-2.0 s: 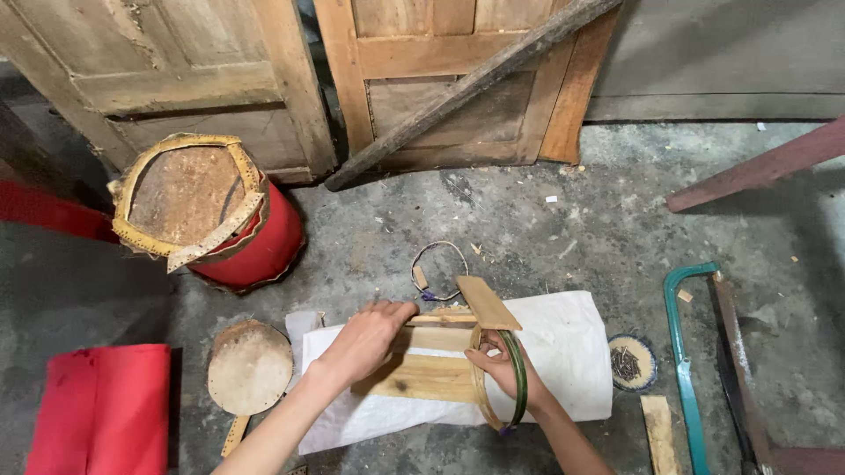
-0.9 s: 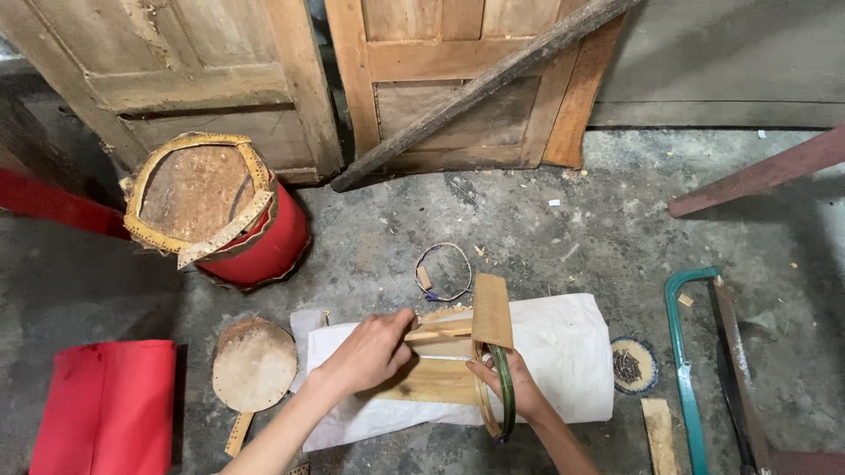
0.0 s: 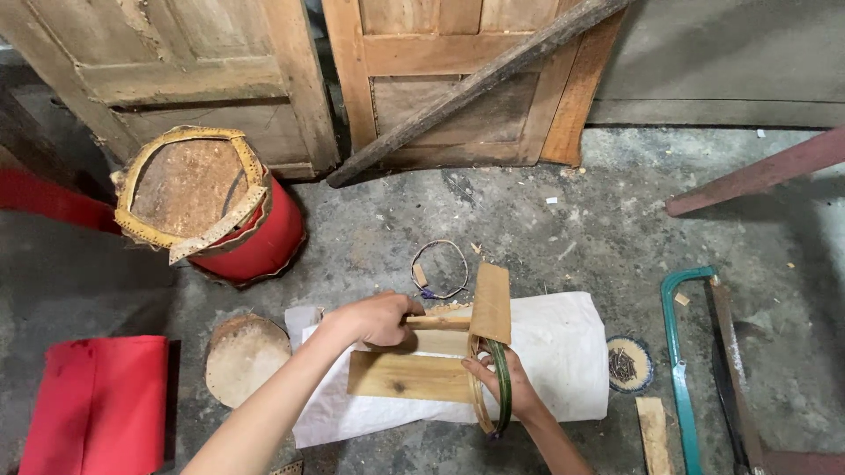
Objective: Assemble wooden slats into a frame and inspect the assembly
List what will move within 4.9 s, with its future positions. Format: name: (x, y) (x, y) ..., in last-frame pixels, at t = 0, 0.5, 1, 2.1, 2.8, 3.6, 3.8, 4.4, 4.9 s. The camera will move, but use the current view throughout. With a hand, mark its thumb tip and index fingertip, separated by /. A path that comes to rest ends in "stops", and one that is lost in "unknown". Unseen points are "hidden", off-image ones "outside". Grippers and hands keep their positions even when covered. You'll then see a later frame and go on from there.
green and tan bamboo hoop frame: (491, 383) (487, 383) (485, 381) (485, 383) (488, 389) (493, 402) (498, 403) (493, 399) (490, 395)
pale wooden slat: (491, 303) (490, 302) (488, 301) (487, 300) (485, 300) (442, 304) (443, 306) (450, 316) (455, 317)
left hand: (401, 329)/(422, 322) (402, 324)/(410, 323) (399, 331)/(415, 325) (400, 337)/(401, 331) (405, 341)/(404, 331) (407, 347)/(406, 338) stops
right hand: (465, 360)/(470, 345) (462, 360)/(462, 342) (463, 360)/(463, 335) (465, 361)/(465, 336) (508, 313)/(500, 294) (477, 309)/(460, 284) (477, 308)/(460, 287) (490, 301)/(462, 303) (504, 359)/(489, 314)

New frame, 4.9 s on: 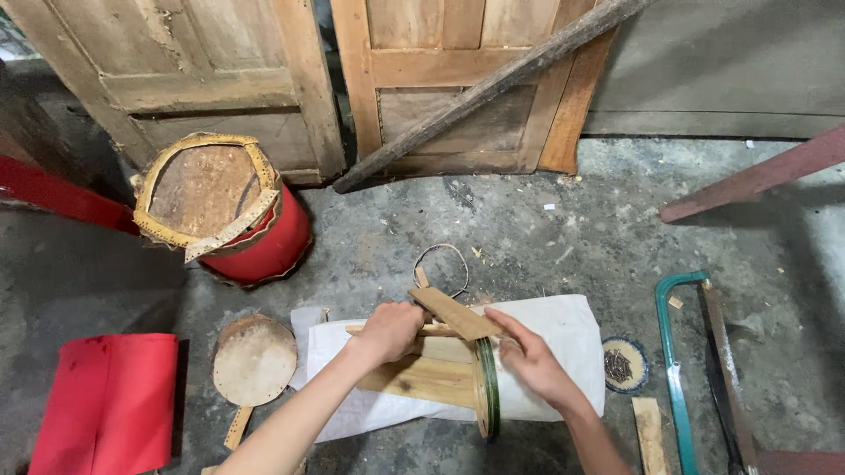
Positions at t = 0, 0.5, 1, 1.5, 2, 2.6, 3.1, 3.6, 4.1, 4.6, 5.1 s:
pale wooden slat: (454, 313) (455, 312) (452, 312) (452, 310) (451, 312) (452, 312) (454, 313) (456, 311) (443, 313) (421, 327) (421, 319)
left hand: (408, 340)/(406, 335) (407, 341)/(406, 335) (412, 338)/(411, 336) (446, 361)/(455, 353) (461, 357)/(470, 355) (423, 369)/(440, 354) (391, 300)/(435, 277) (422, 303)/(455, 288) (417, 301)/(427, 293) (407, 339)/(412, 309) (409, 327)/(425, 312)
right hand: (501, 352)/(487, 310) (470, 342)/(461, 331) (468, 338)/(460, 327) (472, 341)/(457, 325) (486, 354)/(459, 332) (472, 344)/(459, 327) (474, 341)/(460, 334) (475, 346)/(459, 329) (476, 343)/(459, 330) (471, 339)/(455, 328) (464, 339)/(458, 324)

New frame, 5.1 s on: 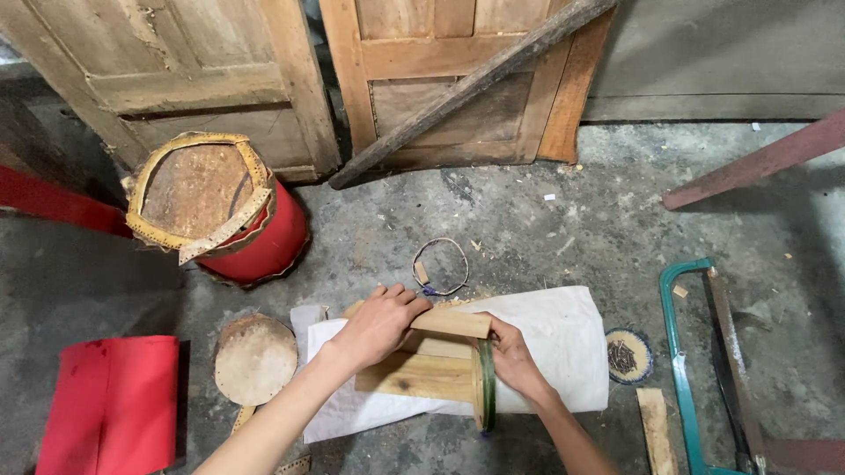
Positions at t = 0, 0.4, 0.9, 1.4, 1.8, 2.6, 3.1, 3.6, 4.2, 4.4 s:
left hand: (410, 326)/(427, 310) (392, 324)/(419, 318) (394, 325)/(422, 317) (403, 326)/(425, 316) (410, 325)/(422, 318) (397, 327)/(427, 314) (408, 327)/(428, 319) (414, 316)/(434, 314) (413, 311)/(430, 312) (407, 309)/(415, 318)
right hand: (467, 337)/(460, 322) (466, 338)/(462, 319) (507, 338)/(513, 315) (490, 315)/(463, 354) (486, 322)/(464, 344) (524, 366)/(511, 369) (482, 389)/(487, 368) (482, 381)/(484, 356) (481, 376)/(479, 360) (481, 371)/(476, 352)

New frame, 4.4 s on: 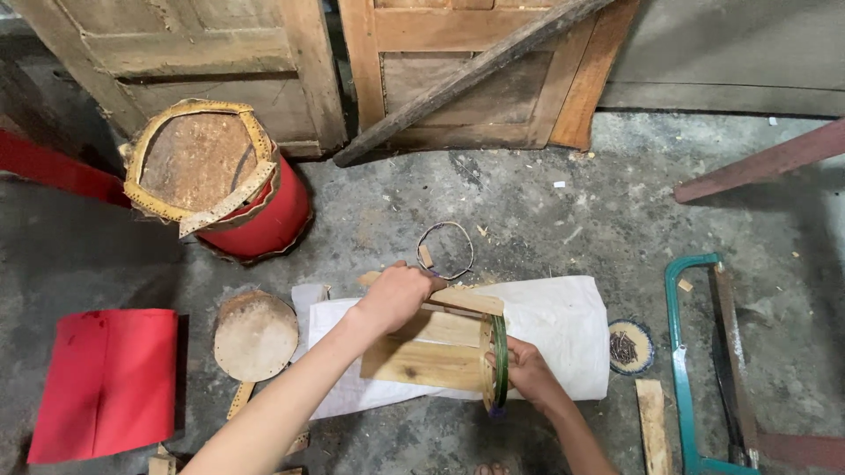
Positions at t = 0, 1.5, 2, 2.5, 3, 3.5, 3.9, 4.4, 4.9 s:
pale wooden slat: (434, 293) (423, 310) (427, 322) (425, 321) (425, 337) (422, 333) (422, 329) (423, 337) (428, 342)
wooden slat with a dark knot: (422, 363) (432, 338) (438, 284) (438, 285) (426, 281) (429, 280) (428, 278) hidden hidden
left hand: (415, 292)/(422, 301) (418, 305)/(432, 295) (419, 319)/(435, 304) (417, 318)/(434, 302) (417, 333)/(432, 307) (411, 332)/(429, 302) (419, 320)/(432, 305) (417, 326)/(436, 299) (425, 353)/(441, 298)
right hand: (485, 357)/(481, 337) (469, 328)/(474, 289) (478, 328)/(479, 292) (482, 344)/(473, 319) (476, 326)/(473, 298) (469, 331)/(472, 297) (466, 337)/(473, 298) (469, 326)/(474, 296) (472, 319)/(474, 293)

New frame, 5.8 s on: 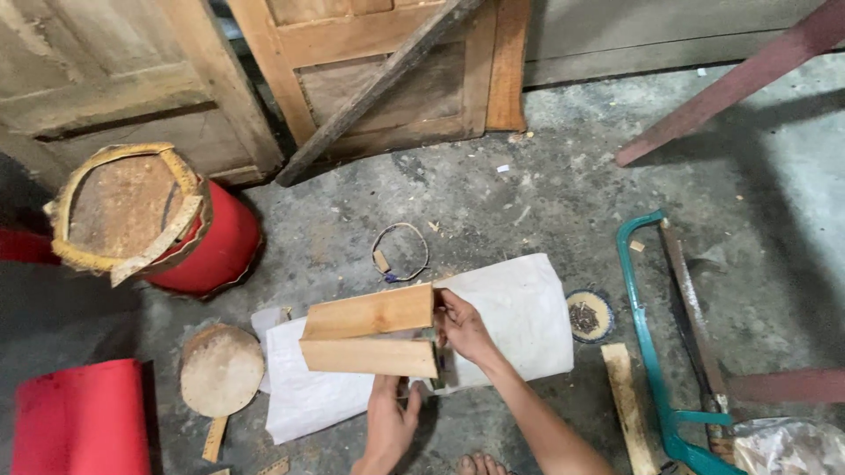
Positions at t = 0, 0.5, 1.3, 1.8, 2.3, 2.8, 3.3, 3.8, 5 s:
pale wooden slat: (370, 356) (366, 354) (364, 352) (364, 354) (365, 353) (363, 349) (369, 349) (370, 349) (392, 327)
tan wooden slat: (371, 313) (368, 312) (368, 309) (368, 309) (370, 310) (369, 308) (373, 308) (372, 309) (388, 294)
left hand: (414, 386)/(410, 372) (435, 396)/(420, 360) (448, 386)/(445, 370) (446, 389)/(446, 375) (445, 387)/(445, 374) (446, 385)/(443, 381) (449, 388)/(446, 381) (446, 389)/(442, 381) outside
right hand: (434, 311)/(425, 300) (432, 311)/(423, 297) (435, 316)/(426, 300) (433, 333)/(433, 306) (434, 333)/(429, 307) (475, 325)/(479, 289) (494, 400)/(484, 368) (456, 352)/(440, 337) (433, 344)/(439, 321)

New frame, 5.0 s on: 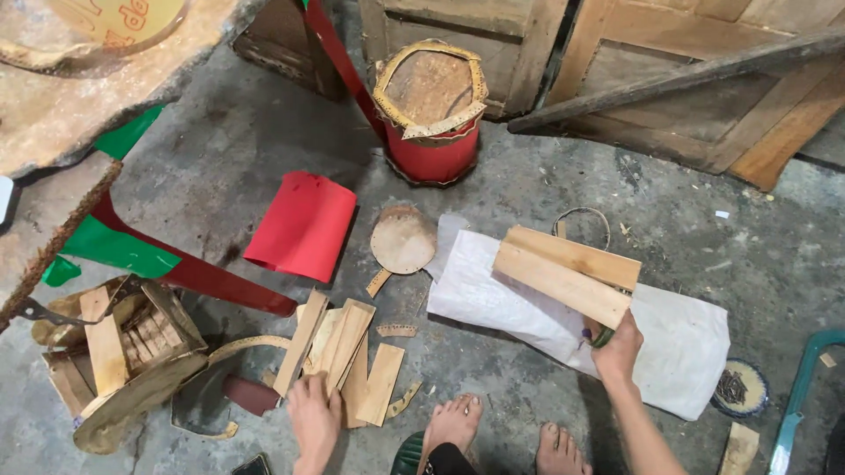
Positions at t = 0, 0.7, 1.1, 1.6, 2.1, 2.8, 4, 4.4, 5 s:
green and tan bamboo hoop frame: (602, 327) (599, 327) (603, 323) (601, 311) (606, 309) (604, 300) stops
pale wooden slat: (561, 284) (551, 283) (550, 285) (542, 283) (550, 279) (552, 269) (546, 268) stops
grained wooden slat: (342, 348) (362, 346) (508, 325) (520, 303) (521, 300) (525, 300) (532, 294) stops
left hand: (334, 390)/(325, 374) (367, 324)/(350, 302) (476, 341)/(482, 309) (502, 311)/(514, 287) (504, 303)/(517, 287) (498, 305)/(519, 282) (518, 301)/(531, 286) (519, 295)/(513, 261) (496, 277)/(493, 251)
right hand: (593, 316)/(607, 302) (605, 318)/(605, 312) (607, 324)/(607, 313) (631, 306)/(615, 308) (625, 319)/(617, 313) (626, 317)/(617, 308) (609, 316)/(619, 307) (607, 318)/(628, 298) (603, 317)/(618, 296)

